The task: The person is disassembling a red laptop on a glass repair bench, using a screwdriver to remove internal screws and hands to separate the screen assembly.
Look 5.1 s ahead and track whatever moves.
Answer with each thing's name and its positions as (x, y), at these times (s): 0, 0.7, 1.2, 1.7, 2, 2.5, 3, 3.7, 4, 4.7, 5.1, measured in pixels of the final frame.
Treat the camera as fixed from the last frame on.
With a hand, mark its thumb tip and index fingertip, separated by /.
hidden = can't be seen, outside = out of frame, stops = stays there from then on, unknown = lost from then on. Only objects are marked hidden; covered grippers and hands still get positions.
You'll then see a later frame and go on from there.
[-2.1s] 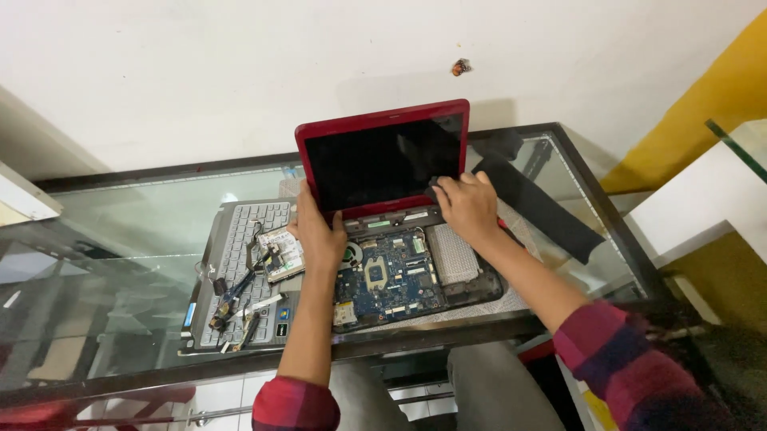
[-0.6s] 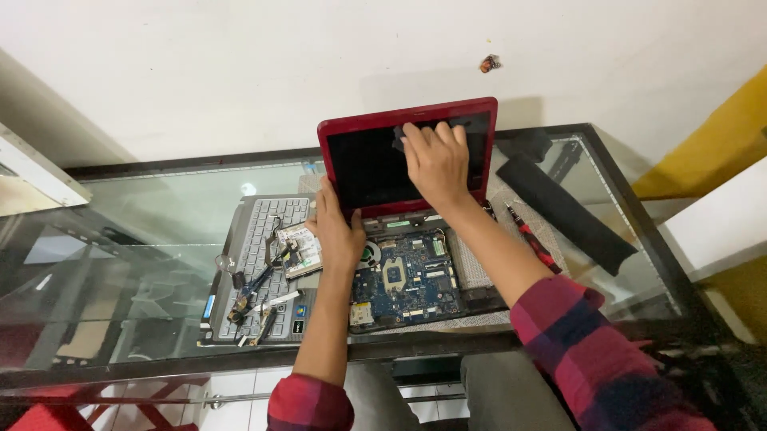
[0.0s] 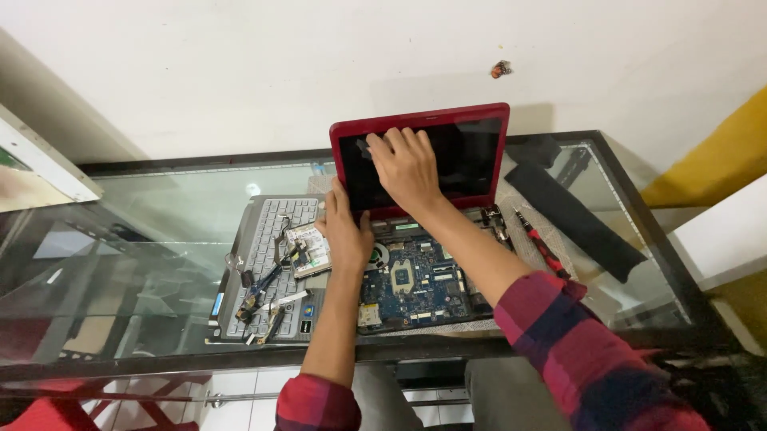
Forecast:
small black cloth: (363, 147) (446, 171) (398, 136) (381, 202) (447, 164) (351, 149) (369, 186) (428, 124) (333, 138) (476, 130) (468, 180)
left hand: (367, 215)/(336, 179) (365, 213)/(335, 176) (366, 214)/(336, 178) (368, 216)/(336, 176) (368, 216)/(335, 174) (364, 215)/(338, 177) (367, 218)/(336, 175) (402, 230)/(409, 223) (402, 228)/(407, 223) (384, 217)/(391, 174) (388, 217)/(329, 177)
right hand: (372, 142)/(367, 140) (450, 170)/(452, 166) (403, 133)/(404, 129) (379, 196)/(384, 196) (448, 158)/(455, 155) (354, 139)/(361, 146) (373, 181)/(376, 179) (426, 128)/(436, 119) (341, 135)/(343, 137) (476, 134)/(482, 131) (475, 183)/(477, 179)

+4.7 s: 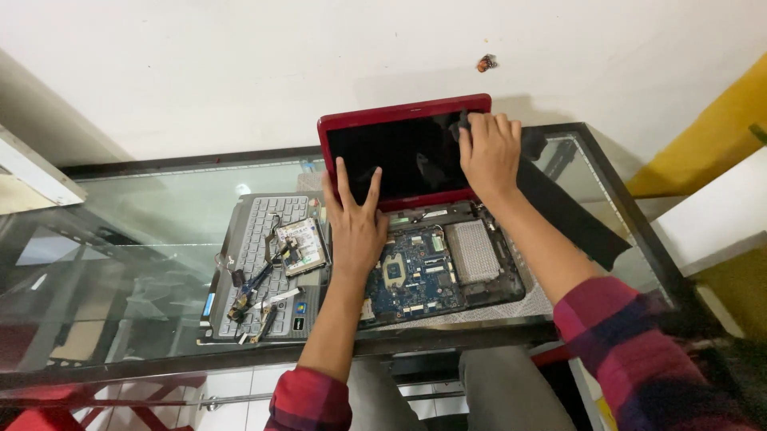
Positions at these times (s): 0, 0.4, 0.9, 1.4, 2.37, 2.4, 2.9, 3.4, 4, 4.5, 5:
small black cloth: (463, 122) (457, 173) (358, 211) (392, 208) (459, 204) (460, 204) (465, 193) (445, 222) (442, 215) (436, 218) (435, 218)
left hand: (374, 212)/(380, 168) (378, 211)/(318, 172) (340, 204)/(326, 170) (342, 197)/(325, 172) (351, 202)/(327, 171) (351, 203)/(327, 172) (355, 202)/(331, 172) (353, 203)/(329, 173) (394, 219)/(399, 215) (403, 227)/(408, 221) (403, 230)/(409, 225)
right hand: (462, 126)/(469, 123) (463, 176)/(466, 171) (360, 207)/(363, 214) (407, 222)/(403, 219) (448, 209)/(451, 203) (447, 208)/(451, 203) (458, 196)/(461, 191) (431, 223)/(428, 221) (430, 216)/(427, 211) (428, 218)/(431, 221) (425, 216)/(428, 222)

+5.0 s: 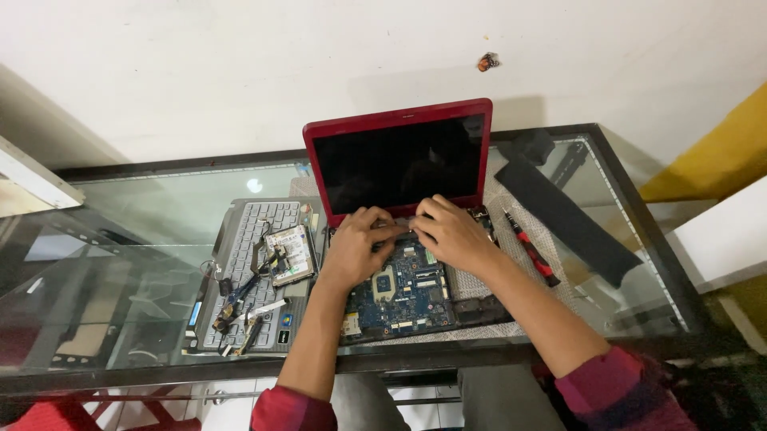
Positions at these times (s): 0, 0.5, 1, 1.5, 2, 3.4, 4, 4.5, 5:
small black cloth: (428, 230) (434, 227) (443, 225) (435, 227) hidden hidden hidden (416, 317) (460, 217)
right hand: (417, 228)/(421, 234) (418, 235)/(417, 223) (430, 228)/(429, 227) (424, 229)/(424, 229) (433, 279)/(404, 291) unknown

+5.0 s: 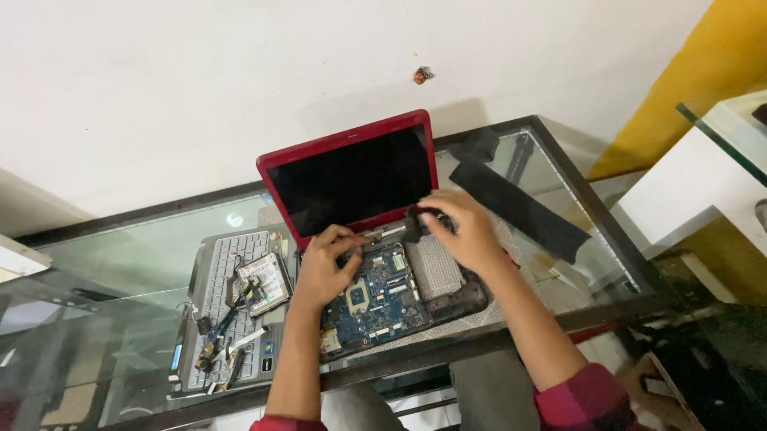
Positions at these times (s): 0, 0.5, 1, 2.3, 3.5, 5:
small black cloth: (417, 223) (401, 230) (390, 239) (396, 244) (391, 247) (384, 246)
red and black screwdriver: (513, 262) (478, 214) (335, 253) hidden (346, 311) (346, 311)
left hand: (360, 252)/(369, 244) (356, 251)/(363, 246) (337, 234)/(349, 247) (359, 246)/(365, 232) stops
right hand: (427, 221)/(421, 209) (480, 228)/(486, 220) (372, 248)/(366, 243) (389, 247)/(375, 237) (370, 248)/(364, 235) (370, 241)/(365, 236)

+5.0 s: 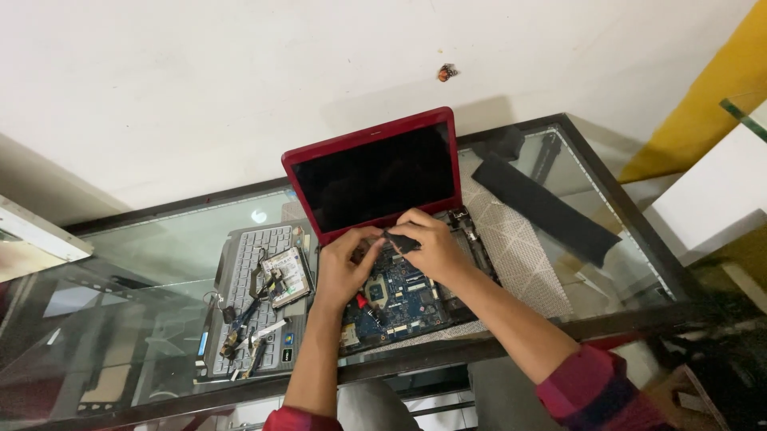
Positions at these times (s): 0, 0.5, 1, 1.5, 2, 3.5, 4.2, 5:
small black cloth: (404, 242) (402, 243) (400, 242) (402, 237) (402, 244) (408, 234) (386, 245) (405, 231)
left hand: (384, 239)/(384, 232) (376, 237)/(380, 232) (376, 240)/(375, 229) (374, 239)/(374, 220) (378, 236)/(378, 232) (367, 230)/(370, 236) (367, 232)/(369, 242) (384, 243)/(385, 235)
right hand: (390, 236)/(386, 231) (390, 234)/(384, 229) (392, 239)/(383, 229) (392, 236)/(385, 228) (388, 234)/(380, 229) (393, 224)/(386, 220) (374, 251)/(368, 225) (391, 225)/(382, 214)

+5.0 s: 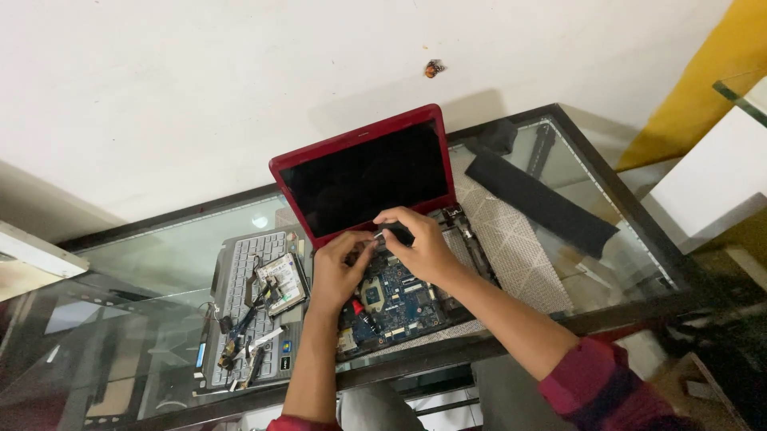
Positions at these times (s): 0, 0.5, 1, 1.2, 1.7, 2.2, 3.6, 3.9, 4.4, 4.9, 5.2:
small black cloth: (398, 232) (393, 233) (396, 237) (403, 232) (376, 305) (387, 273) (403, 217) (421, 211) (420, 209) (412, 211) (418, 207)
red and black screwdriver: (362, 311) (362, 311) (362, 311) (362, 311) (366, 291) (371, 271) (376, 229) (377, 219) stops
left hand: (378, 245)/(378, 238) (371, 239)/(372, 237) (370, 239)/(371, 238) (371, 243)/(371, 248) (340, 228)/(353, 236) (346, 232)/(358, 241) (372, 242)/(367, 226) (367, 241)/(362, 225) (368, 240)/(368, 234) (377, 246)/(370, 230) (371, 243)/(368, 225)
right hand: (384, 227)/(374, 217) (379, 232)/(373, 216) (377, 229)/(372, 226) (392, 224)/(379, 229) (363, 313)/(356, 312) (371, 278)/(364, 275) (393, 211)/(390, 207) (408, 201)/(406, 195) stops

